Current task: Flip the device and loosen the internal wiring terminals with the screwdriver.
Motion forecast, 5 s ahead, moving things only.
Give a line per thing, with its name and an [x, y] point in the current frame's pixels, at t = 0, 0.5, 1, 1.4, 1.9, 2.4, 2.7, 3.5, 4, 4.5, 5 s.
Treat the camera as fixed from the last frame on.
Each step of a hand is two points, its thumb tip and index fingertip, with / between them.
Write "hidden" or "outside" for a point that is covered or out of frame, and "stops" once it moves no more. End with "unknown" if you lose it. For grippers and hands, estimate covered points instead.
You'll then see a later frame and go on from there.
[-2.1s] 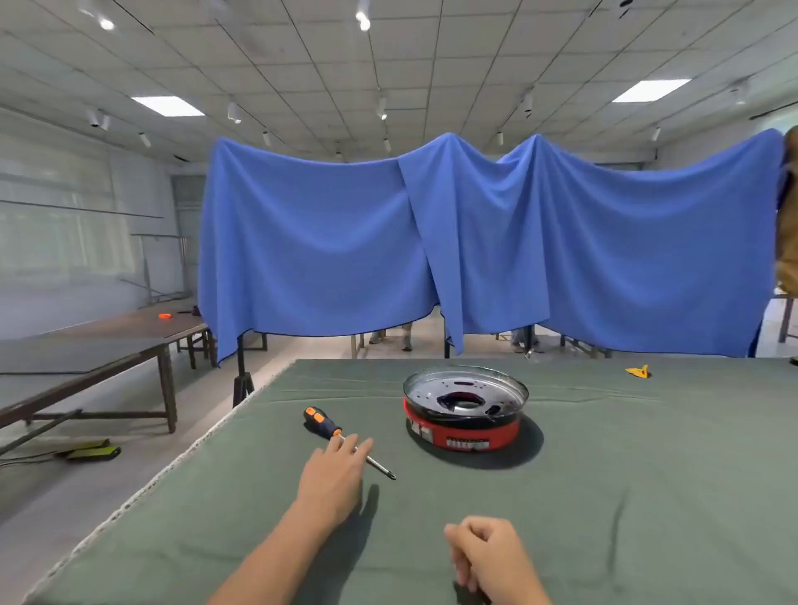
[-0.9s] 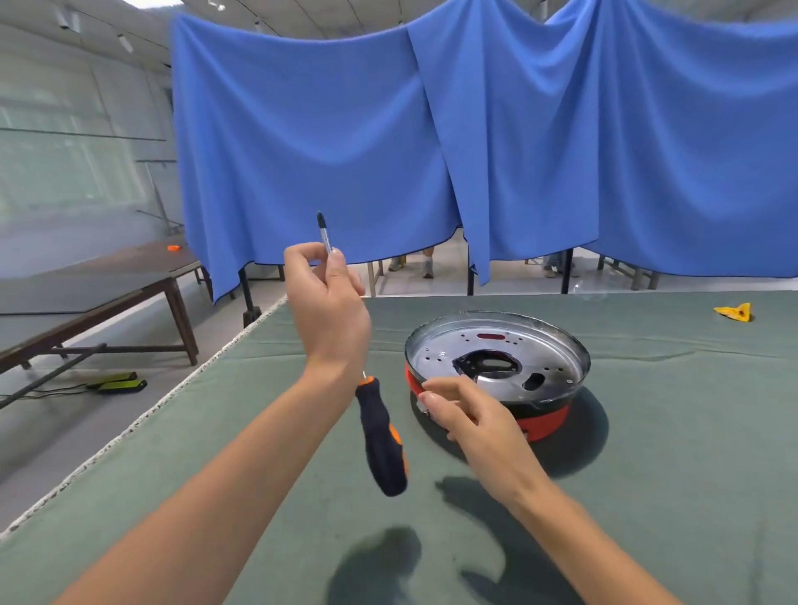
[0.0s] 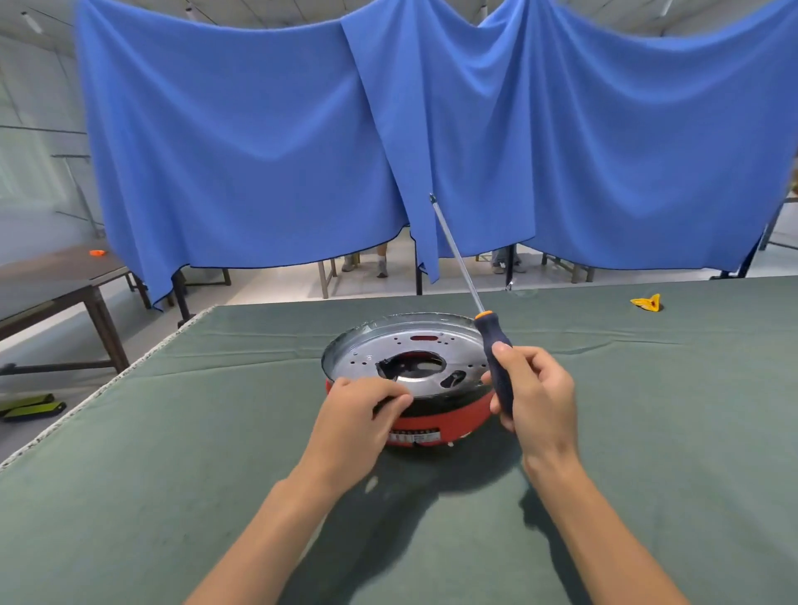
black and orange screwdriver: [497, 353] [518, 342] [473, 359] [455, 378] [430, 354] [493, 372] [566, 361] [523, 276] [497, 267] [466, 246] [480, 245]
round red and black cooker base with wiring: [415, 378] [370, 342] [407, 397] [398, 411] [408, 403] [405, 434] [408, 442] [372, 479] [377, 474] [387, 464] [386, 462]
left hand: [405, 392]/[409, 398] [274, 348]/[295, 343] [307, 412]/[316, 410] [318, 391]/[312, 387] [362, 399]/[326, 369] [344, 424]/[305, 408] [347, 442]/[330, 413] [359, 376]/[384, 352] [353, 377]/[366, 347] [360, 366]/[374, 337] [365, 372]/[377, 332]
right hand: [494, 339]/[496, 364] [523, 344]/[518, 351] [474, 361]/[475, 375] [464, 360]/[435, 348] [424, 387]/[420, 343] [458, 359]/[477, 357] [516, 336]/[518, 350] [494, 267]/[482, 293] [455, 269]/[459, 286] [427, 259]/[415, 265] [439, 242]/[455, 267]

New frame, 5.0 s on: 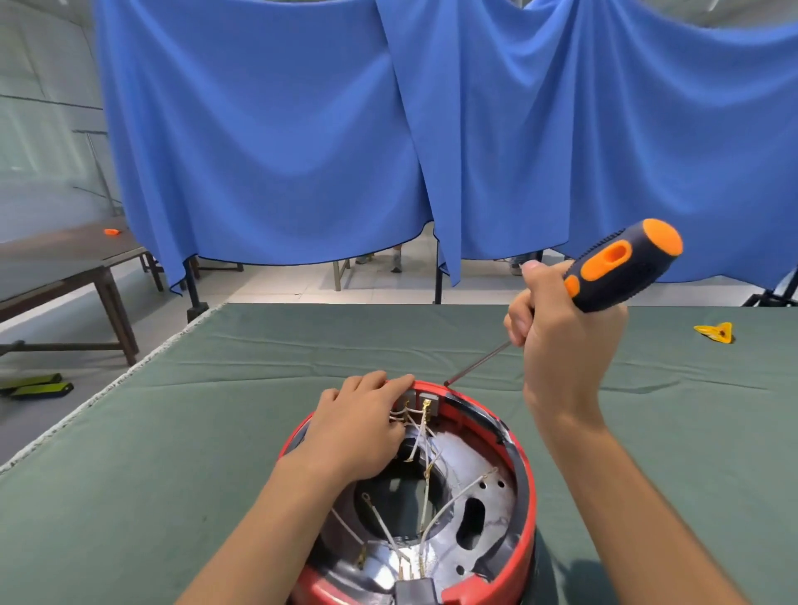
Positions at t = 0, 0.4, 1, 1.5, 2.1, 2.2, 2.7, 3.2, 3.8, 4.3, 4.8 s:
black and orange screwdriver: [597, 278] [559, 287] [565, 291] [571, 274] [510, 207] [502, 201] [525, 231] [480, 207] [500, 207] [513, 217] [451, 208]
left hand: [399, 409]/[415, 359] [392, 420]/[396, 366] [390, 412]/[408, 363] stops
right hand: [524, 266]/[552, 304] [483, 277]/[506, 309] [487, 280]/[511, 318] [497, 274]/[514, 314] [456, 236]/[482, 245] [453, 231]/[472, 238] [461, 246]/[489, 270] [430, 239]/[459, 248] [455, 239]/[466, 236] [454, 238]/[481, 256] [406, 242]/[432, 250]

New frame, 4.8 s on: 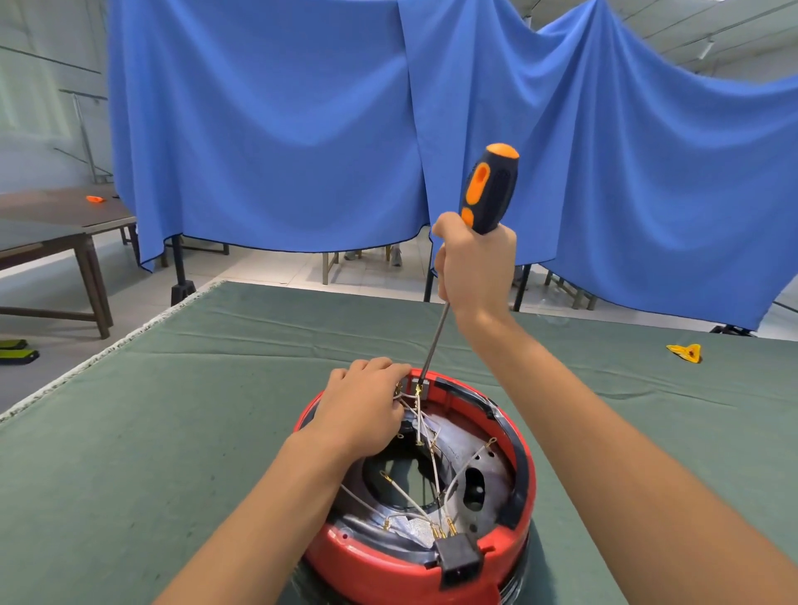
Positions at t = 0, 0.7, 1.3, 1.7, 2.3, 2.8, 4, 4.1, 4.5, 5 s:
black and orange screwdriver: [483, 206] [510, 207] [517, 220] [529, 226] [529, 209] [511, 229] [546, 273] [530, 280] [551, 241] [560, 245]
left hand: [397, 390]/[412, 350] [397, 387]/[414, 349] [398, 386]/[413, 350] [398, 387]/[414, 351] [399, 387]/[413, 349] [399, 384]/[414, 349] [398, 386]/[414, 350] [398, 384]/[414, 349] [392, 383]/[402, 365] [385, 387]/[399, 370]
right hand: [436, 232]/[461, 242] [467, 236]/[476, 235] [458, 241]/[486, 262] [468, 242]/[492, 262] [477, 232]/[497, 241] [473, 256]/[483, 251] [500, 289]/[520, 288] [490, 299]/[509, 296] [501, 258]/[527, 266] [499, 252]/[524, 277]

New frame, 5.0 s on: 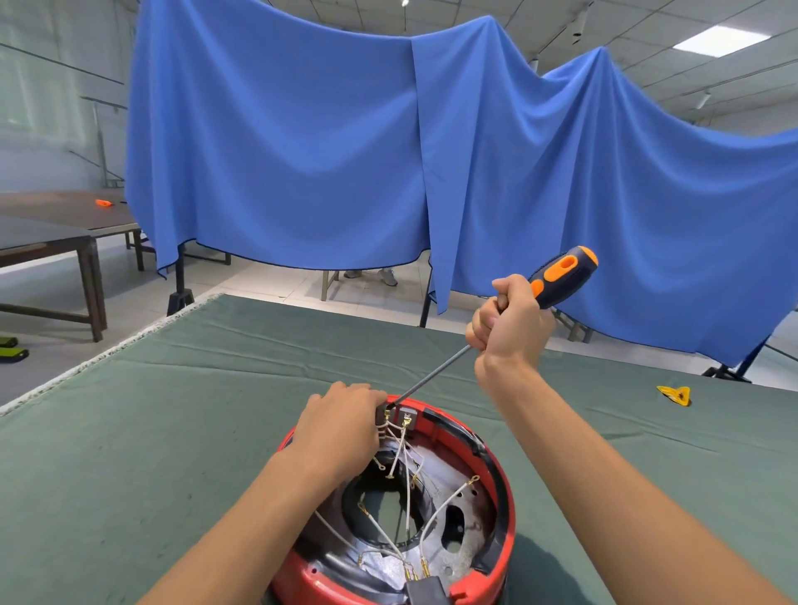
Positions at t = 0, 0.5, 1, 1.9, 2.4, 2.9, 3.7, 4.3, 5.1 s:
black and orange screwdriver: [547, 286] [526, 288] [488, 241] [517, 260] [492, 244] [502, 251] [441, 238] [488, 245] [476, 281]
left hand: [371, 413]/[387, 397] [363, 412]/[380, 384] [359, 414]/[380, 383] [369, 408]/[376, 394] [372, 405]/[378, 390] [374, 403]/[383, 382] [372, 401]/[381, 386] [372, 404]/[384, 388] [360, 396]/[385, 380]
right hand: [489, 288]/[512, 314] [464, 291]/[486, 323] [446, 265]/[459, 269] [462, 271]/[488, 290] [448, 265]/[466, 271] [457, 270]/[473, 274] [412, 269]/[420, 264] [448, 268]/[467, 271] [441, 303]/[454, 297]

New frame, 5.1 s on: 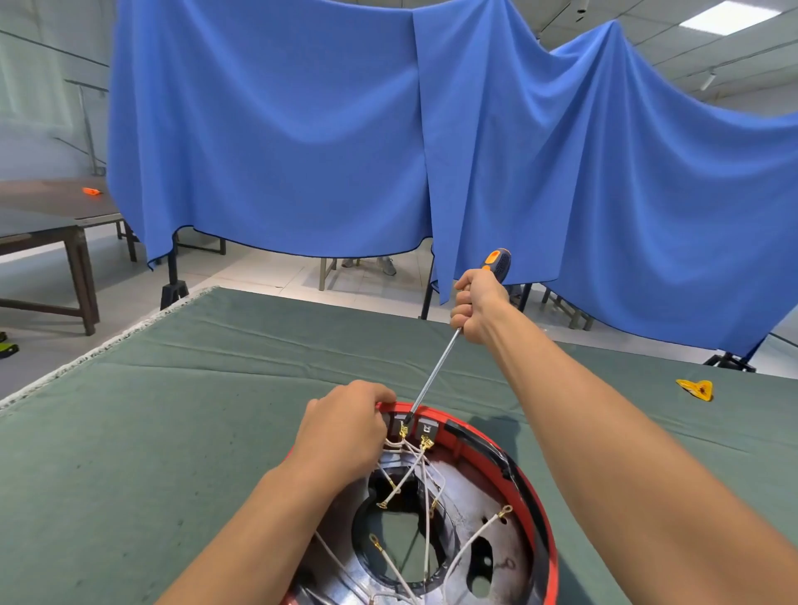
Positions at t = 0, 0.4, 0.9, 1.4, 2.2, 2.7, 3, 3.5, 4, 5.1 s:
black and orange screwdriver: [494, 272] [486, 277] [538, 246] [534, 242] [485, 288] [524, 264] [538, 259] [589, 238] [549, 271] [554, 254]
round red and black cooker base with wiring: [421, 531] [418, 529] [411, 529] [411, 531] [419, 528] [417, 534] [413, 531] [394, 534] [403, 531] [407, 533]
left hand: [370, 402]/[396, 383] [357, 397]/[386, 378] [376, 404]/[391, 386] [385, 407]/[390, 390] [368, 407]/[391, 394] [365, 422]/[361, 406] [382, 447]/[356, 406] [389, 448]/[396, 381] [395, 432]/[404, 380] [395, 431]/[404, 384]
right hand: [455, 296]/[470, 290] [446, 302]/[468, 301] [484, 263]/[511, 275] [481, 264]/[507, 273] [452, 315]/[467, 308] [475, 288]/[503, 290] [487, 276]/[487, 292] [535, 255]/[546, 286] [495, 284]/[494, 310] [498, 268]/[501, 296]

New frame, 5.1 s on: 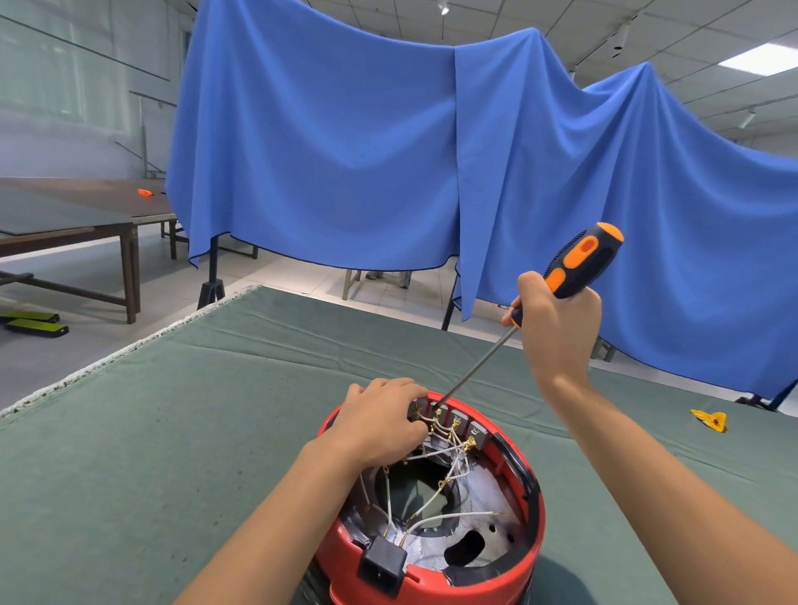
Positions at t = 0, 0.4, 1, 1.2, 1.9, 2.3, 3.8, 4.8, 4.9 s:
black and orange screwdriver: [570, 273] [573, 272] [562, 266] [565, 288] [590, 267] [589, 275] [595, 297] [585, 276] [573, 278]
left hand: [422, 417]/[431, 380] [422, 416]/[431, 379] [423, 415]/[431, 388] [416, 410]/[430, 391] [422, 417]/[434, 395] [420, 413]/[433, 391] [408, 410]/[434, 390] [403, 406]/[432, 390] [401, 407]/[433, 391]
right hand: [522, 282]/[523, 305] [525, 281]/[528, 300] [528, 281]/[532, 292] [531, 298]/[532, 307] [544, 280]/[551, 293] [545, 287]/[551, 300] [551, 304]/[554, 310] [535, 289]/[549, 305] [523, 294]/[546, 312]

